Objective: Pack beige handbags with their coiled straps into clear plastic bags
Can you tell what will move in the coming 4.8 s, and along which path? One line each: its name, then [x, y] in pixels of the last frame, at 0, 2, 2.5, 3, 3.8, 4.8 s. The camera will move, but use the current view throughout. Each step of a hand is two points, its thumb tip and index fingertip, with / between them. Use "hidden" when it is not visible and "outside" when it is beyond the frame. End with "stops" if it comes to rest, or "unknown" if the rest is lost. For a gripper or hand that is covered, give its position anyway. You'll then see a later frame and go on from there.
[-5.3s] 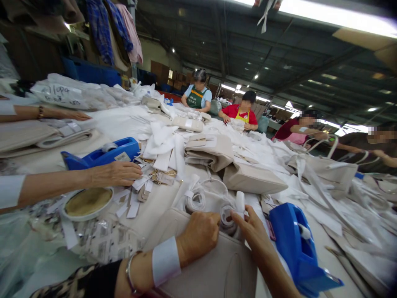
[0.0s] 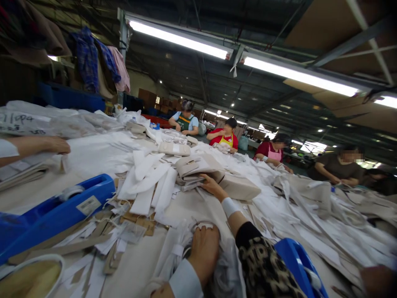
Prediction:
beige handbag with coiled straps: [202, 286] outside outside outside outside outside
translucent plastic strip: hidden [254, 245] outside outside [248, 294] outside
left hand: [212, 239]/[215, 236] [212, 235]/[216, 236] [221, 232]/[235, 230] [234, 240]/[251, 243] [229, 227]/[232, 222] [216, 229]/[222, 227]
right hand: [201, 180]/[201, 177] [244, 210]/[244, 213] outside/[250, 295] outside [232, 250]/[233, 235] [291, 266]/[291, 265]

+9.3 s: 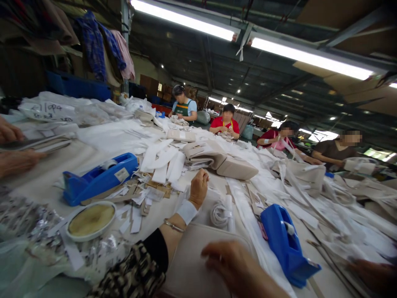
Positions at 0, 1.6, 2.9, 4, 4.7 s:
beige handbag with coiled straps: [205, 252] [204, 255] [211, 270] [205, 278] [210, 283]
translucent plastic strip: [202, 203] [204, 198] [199, 256] [203, 269] outside
left hand: [205, 175]/[207, 181] [210, 185]/[210, 189] [212, 202]/[217, 202] [199, 276]/[213, 272] [199, 284]/[212, 278]
right hand: [213, 245]/[209, 238] [207, 190]/[205, 193] [208, 286]/[195, 277] outside outside

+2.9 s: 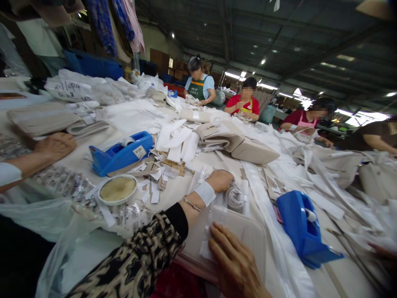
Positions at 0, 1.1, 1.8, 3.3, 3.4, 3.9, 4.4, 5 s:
beige handbag with coiled straps: [223, 240] [218, 246] [223, 251] [219, 243] [219, 242] [213, 244] [220, 239] [217, 238]
translucent plastic strip: [212, 228] [217, 239] outside [218, 236] [218, 230] [216, 230] [218, 231] [215, 240]
left hand: [227, 182]/[231, 183] [213, 244]/[227, 242] [213, 250]/[225, 247] [206, 243]/[214, 240] [204, 240]/[216, 230] [211, 252]/[223, 221] [211, 252]/[222, 231] [211, 251]/[223, 231]
right hand: [221, 253]/[209, 244] outside/[239, 297] outside [228, 207]/[226, 212] [228, 196]/[227, 201] [226, 195]/[223, 199] [225, 195]/[223, 197] [225, 195]/[223, 195]

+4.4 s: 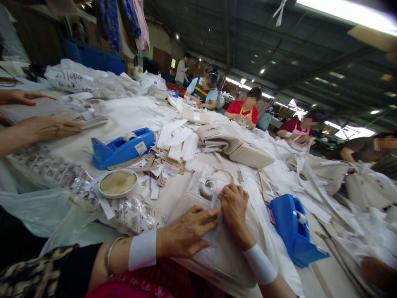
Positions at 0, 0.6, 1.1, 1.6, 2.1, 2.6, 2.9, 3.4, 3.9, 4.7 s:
translucent plastic strip: [216, 228] [212, 236] [210, 233] [211, 231] [211, 236] [212, 237] [213, 234] [214, 230] stops
left hand: [209, 247]/[220, 228] [208, 246]/[221, 228] [216, 223]/[220, 213] [217, 220]/[224, 209] [216, 221]/[225, 209] [216, 221]/[226, 209] [216, 221]/[225, 210] [212, 216]/[224, 209] [213, 215]/[227, 208] [214, 218]/[224, 209]
right hand: [223, 194]/[221, 196] [223, 194]/[221, 194] [223, 193]/[220, 194] [225, 193]/[220, 192] [229, 197]/[218, 193] [227, 197]/[220, 196] [246, 192]/[239, 181] [334, 235]/[326, 235] [338, 236]/[332, 231] [330, 280]/[330, 284]

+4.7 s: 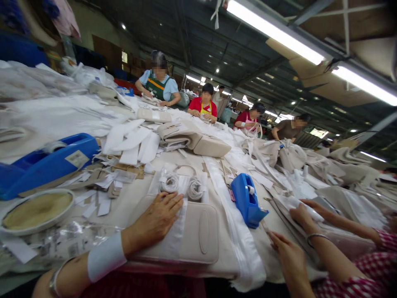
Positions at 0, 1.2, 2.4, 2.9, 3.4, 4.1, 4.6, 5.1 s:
piece of clear tape: [265, 228] [177, 180] hidden hidden hidden hidden hidden hidden
piece of clear tape: hidden hidden hidden [269, 221] [264, 226] [179, 180] [178, 181] hidden
right hand: [270, 231]/[272, 234] [180, 184]/[180, 187] [260, 199]/[259, 198] [271, 218]/[270, 219] [265, 231]/[265, 232] [186, 184]/[183, 191] [183, 184]/[182, 187] [183, 178]/[182, 173]

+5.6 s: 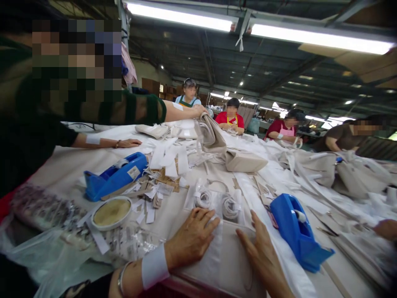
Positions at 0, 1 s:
beige handbag with coiled straps: [217, 252] [208, 244]
translucent plastic strip: [213, 248] [210, 238]
left hand: [213, 238]/[222, 222] [193, 218]/[186, 199]

